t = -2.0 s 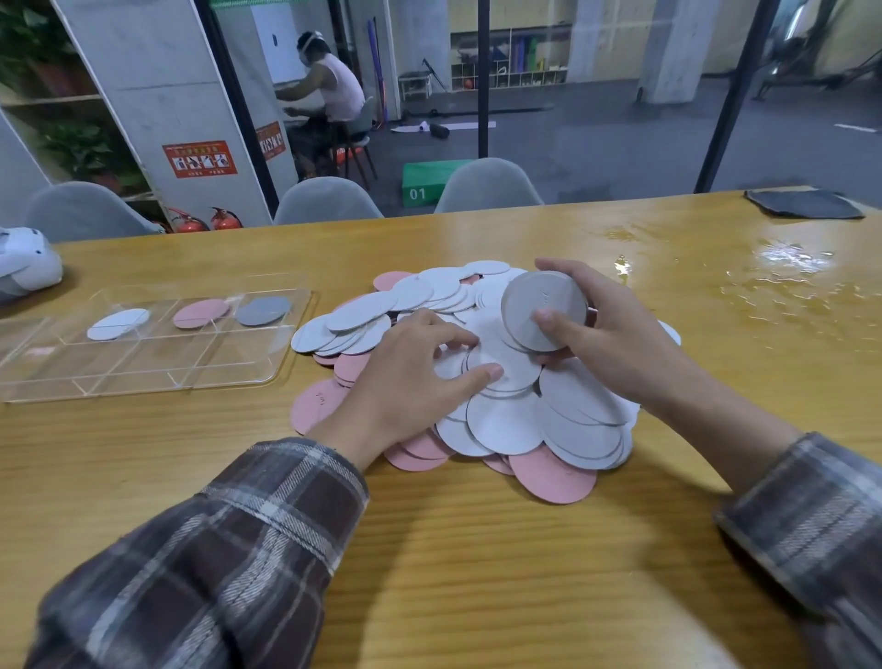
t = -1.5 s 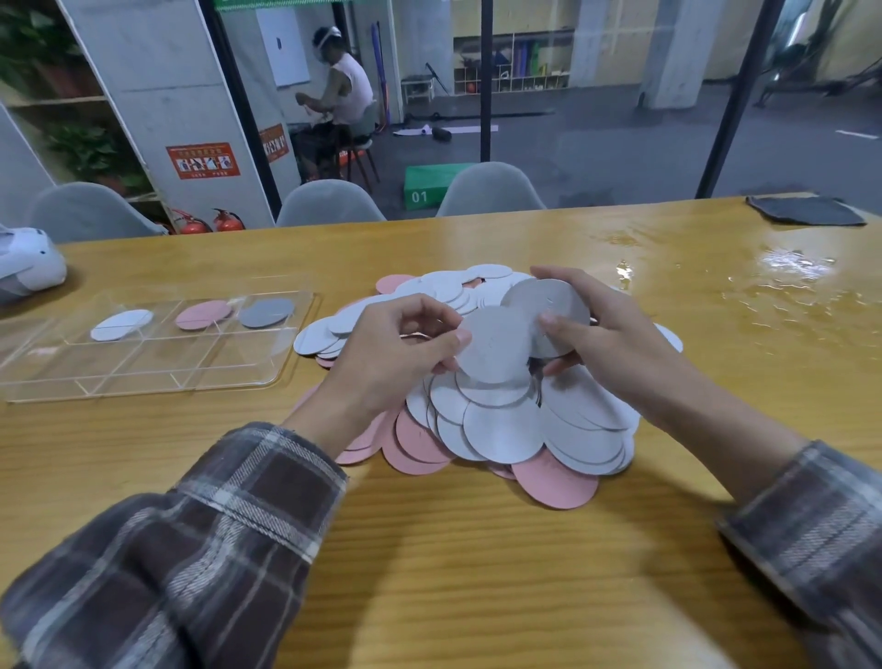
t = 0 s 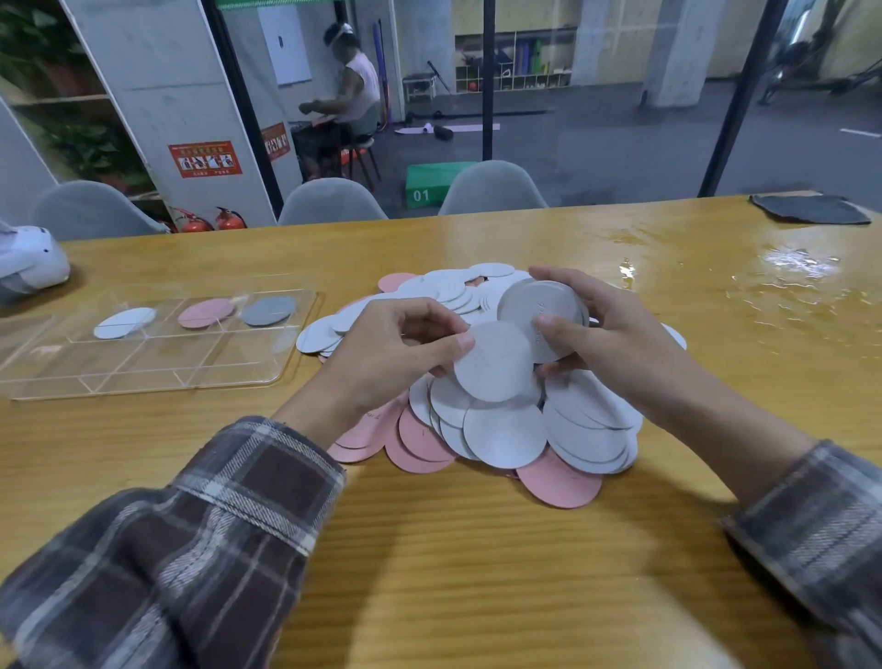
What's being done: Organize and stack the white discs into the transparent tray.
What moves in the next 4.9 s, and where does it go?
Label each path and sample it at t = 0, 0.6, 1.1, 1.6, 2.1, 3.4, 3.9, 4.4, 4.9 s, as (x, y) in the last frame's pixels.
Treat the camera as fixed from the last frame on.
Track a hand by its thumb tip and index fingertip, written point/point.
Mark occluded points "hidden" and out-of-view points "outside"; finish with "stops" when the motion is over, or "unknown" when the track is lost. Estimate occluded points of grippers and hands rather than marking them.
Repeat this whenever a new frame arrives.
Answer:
stack of white discs: (543, 319) (525, 338) (524, 338) (533, 329) (537, 332) (531, 335) (539, 339) (524, 346) (525, 343)
white disc: (493, 360) (520, 336) hidden hidden hidden hidden hidden hidden hidden
white disc: (504, 432) (504, 432) (504, 432) (493, 427) (505, 345) hidden hidden hidden hidden
white disc: hidden hidden hidden hidden (470, 396) (458, 397) (501, 343) (522, 346) hidden
left hand: (465, 343)/(462, 343) (486, 343)/(473, 348) (499, 361)/(474, 367) (497, 420)/(496, 389) (478, 340)/(465, 334) (462, 371)/(452, 361) (470, 342)/(468, 323) (494, 354)/(474, 348) (487, 387)/(462, 384)
right hand: (538, 317)/(527, 272) (516, 338)/(507, 289) (520, 338)/(507, 289) (532, 328)/(520, 279) (535, 310)/(513, 290) (527, 328)/(512, 292) (533, 305)/(508, 299) (518, 331)/(499, 307) (520, 327)/(507, 294)

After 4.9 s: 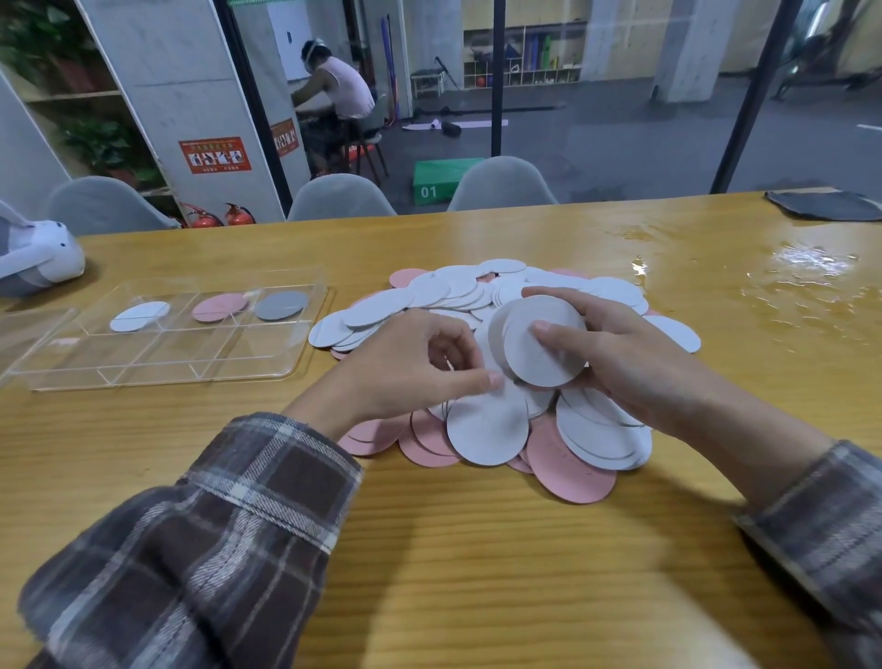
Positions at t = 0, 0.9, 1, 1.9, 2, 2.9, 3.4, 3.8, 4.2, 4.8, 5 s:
stack of white discs: (539, 339) (551, 339) (552, 340) (541, 332) (542, 330) (540, 341) (531, 339) (543, 321) (543, 327) (541, 343) (533, 348)
white disc: (487, 423) (503, 348) (509, 346) hidden hidden hidden hidden hidden hidden hidden hidden
white disc: hidden (485, 412) (485, 412) (482, 412) (478, 412) (520, 339) (529, 337) hidden hidden hidden hidden
white disc: hidden hidden hidden hidden hidden hidden (472, 386) (475, 381) (466, 367) (496, 345) (512, 350)
left hand: (500, 382)/(475, 380) (484, 338)/(485, 313) (490, 338)/(483, 314) (491, 420)/(490, 376) (486, 415)/(483, 377) (503, 327)/(479, 322) (496, 318)/(478, 336) (484, 383)/(464, 354) (458, 347)/(461, 334) (486, 323)/(468, 318) (503, 330)/(482, 330)
right hand: (533, 322)/(520, 290) (540, 316)/(519, 294) (540, 314)/(518, 293) (532, 329)/(525, 290) (532, 328)/(525, 286) (541, 314)/(506, 302) (526, 336)/(510, 304) (542, 315)/(527, 291) (545, 310)/(533, 286) (540, 332)/(507, 316) (532, 334)/(501, 319)

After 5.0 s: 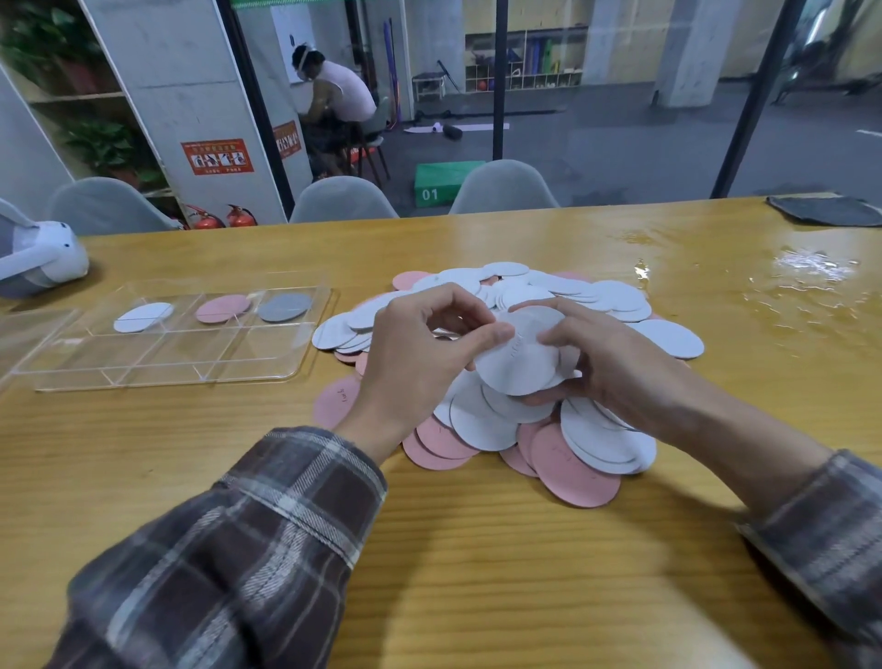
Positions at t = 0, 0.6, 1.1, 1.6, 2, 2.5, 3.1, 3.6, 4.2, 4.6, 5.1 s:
stack of white discs: (537, 352) (533, 351) (545, 337) (552, 331) (552, 331) (552, 336) (537, 345) (516, 328) (513, 337) (511, 340) (340, 306)
white disc: hidden hidden (518, 392) (512, 392) (479, 382) (499, 341) (537, 341) hidden hidden hidden hidden
left hand: (508, 333)/(487, 333) (504, 334)/(508, 321) (515, 398)/(496, 360) (507, 407)/(496, 351) (448, 366)/(472, 339) (466, 331)/(470, 319) (513, 345)/(496, 311) (502, 353)/(497, 297) (492, 339)/(496, 292) (493, 353)/(497, 310) (325, 301)/(327, 283)
right hand: (537, 337)/(505, 322) (532, 350)/(506, 325) (549, 339)/(526, 314) (554, 333)/(533, 311) (554, 328)/(532, 289) (553, 331)/(523, 303) (535, 335)/(516, 313) (521, 348)/(520, 275) (517, 348)/(520, 279) (519, 361)/(513, 295) (356, 298)/(356, 274)

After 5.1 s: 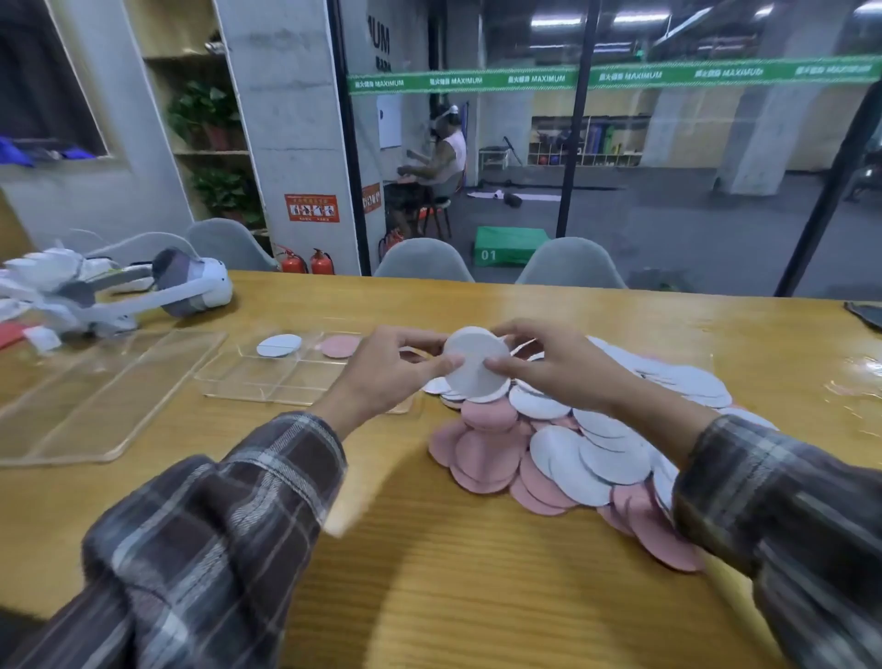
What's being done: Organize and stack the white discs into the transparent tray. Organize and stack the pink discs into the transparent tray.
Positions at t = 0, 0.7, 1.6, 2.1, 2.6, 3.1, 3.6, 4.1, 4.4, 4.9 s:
stack of white discs: (475, 363) (281, 314) (281, 335) (281, 340) (296, 344) stops
small stack of white discs: hidden hidden hidden hidden hidden hidden (553, 448) (536, 436) (537, 408) (586, 406)
left hand: (460, 357)/(459, 341) (267, 310)/(265, 311) (266, 315)/(260, 336) (262, 321)/(256, 339) (342, 305)/(338, 306) (526, 390)/(521, 374) (566, 452)/(557, 429) (548, 422)/(535, 418) (534, 381)/(525, 386) (562, 397)/(548, 399)
right hand: (486, 358)/(483, 337) (294, 306)/(298, 311) (291, 315)/(308, 339) (292, 320)/(312, 345) (368, 315)/(370, 306) (551, 384)/(546, 371) (591, 425)/(579, 412) (584, 437)/(573, 422) (579, 424)/(570, 406) (593, 400)/(592, 392)

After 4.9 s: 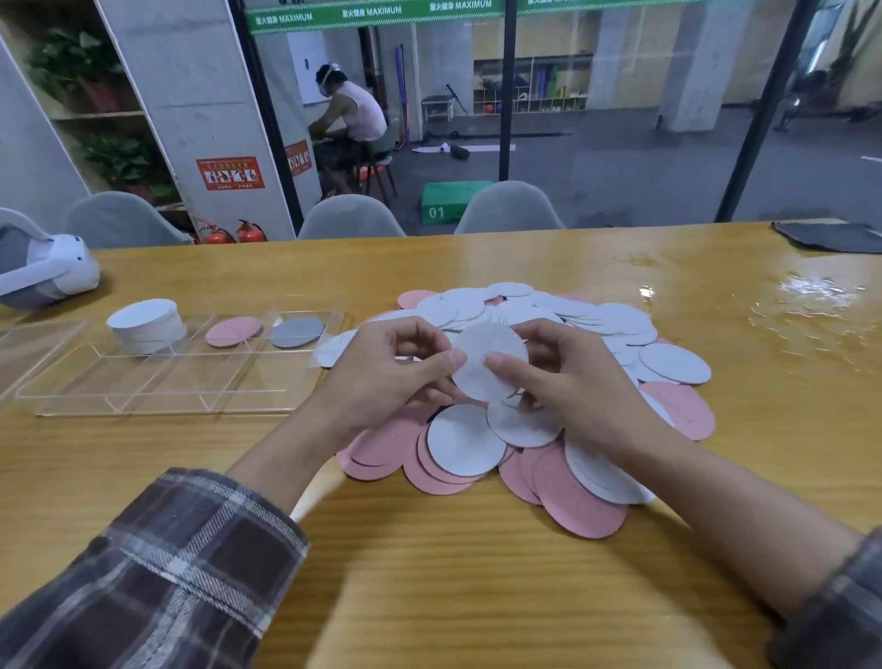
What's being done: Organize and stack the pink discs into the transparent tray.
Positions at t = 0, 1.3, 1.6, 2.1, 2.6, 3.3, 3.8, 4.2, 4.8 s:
small stack of white discs: (489, 361) (489, 371) (500, 370) (502, 368) (515, 362) (522, 359) (501, 378) (493, 381) (518, 365)
white disc: (466, 440) (479, 373) hidden hidden hidden hidden hidden hidden hidden
white disc: hidden hidden hidden (399, 345) (434, 345) (454, 372) (483, 376) (492, 381) hidden
left hand: (460, 354)/(447, 358) (461, 347)/(439, 364) (424, 336)/(414, 329) (422, 352)/(409, 326) (417, 349)/(423, 349) (441, 348)/(446, 338) (465, 363)/(459, 345) (472, 356)/(465, 341) (436, 361)/(430, 349)
right hand: (493, 354)/(495, 344) (489, 366)/(487, 357) (500, 360)/(501, 361) (501, 359)/(500, 358) (512, 352)/(514, 340) (529, 341)/(519, 341) (520, 357)/(487, 361) (499, 375)/(484, 364) (526, 355)/(515, 351)

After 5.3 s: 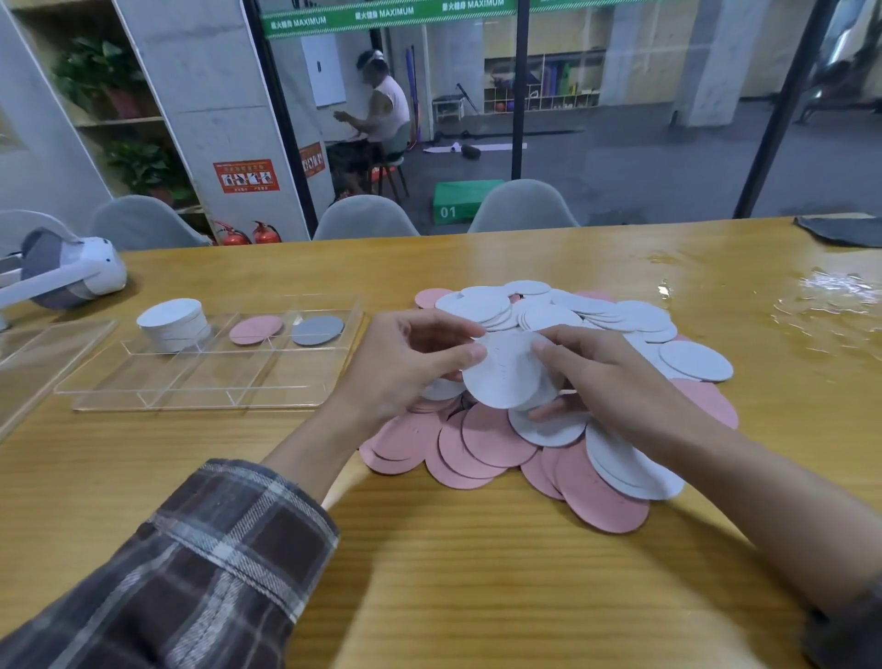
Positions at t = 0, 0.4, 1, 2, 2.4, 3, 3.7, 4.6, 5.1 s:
small stack of white discs: (529, 372) (518, 378) (530, 371) (530, 375) (514, 383) (531, 369) (534, 370) (525, 373) (535, 367)
white disc: (502, 368) (517, 378) hidden hidden hidden hidden hidden hidden hidden
white disc: hidden hidden (442, 372) (476, 384) (500, 383) hidden hidden hidden hidden
white disc: hidden hidden hidden hidden hidden (435, 378) (468, 384) hidden hidden
left hand: (475, 354)/(475, 338) (494, 361)/(488, 348) (442, 347)/(429, 338) (477, 356)/(468, 346) (484, 367)/(480, 353) (451, 363)/(440, 354) (462, 354)/(459, 350) (452, 340)/(444, 341) (446, 359)/(446, 347)
right hand: (538, 343)/(516, 354) (516, 369)/(507, 356) (533, 363)/(526, 353) (535, 356)/(515, 355) (519, 390)/(503, 368) (532, 365)/(523, 354) (538, 356)/(521, 348) (526, 369)/(515, 353) (540, 358)/(527, 348)

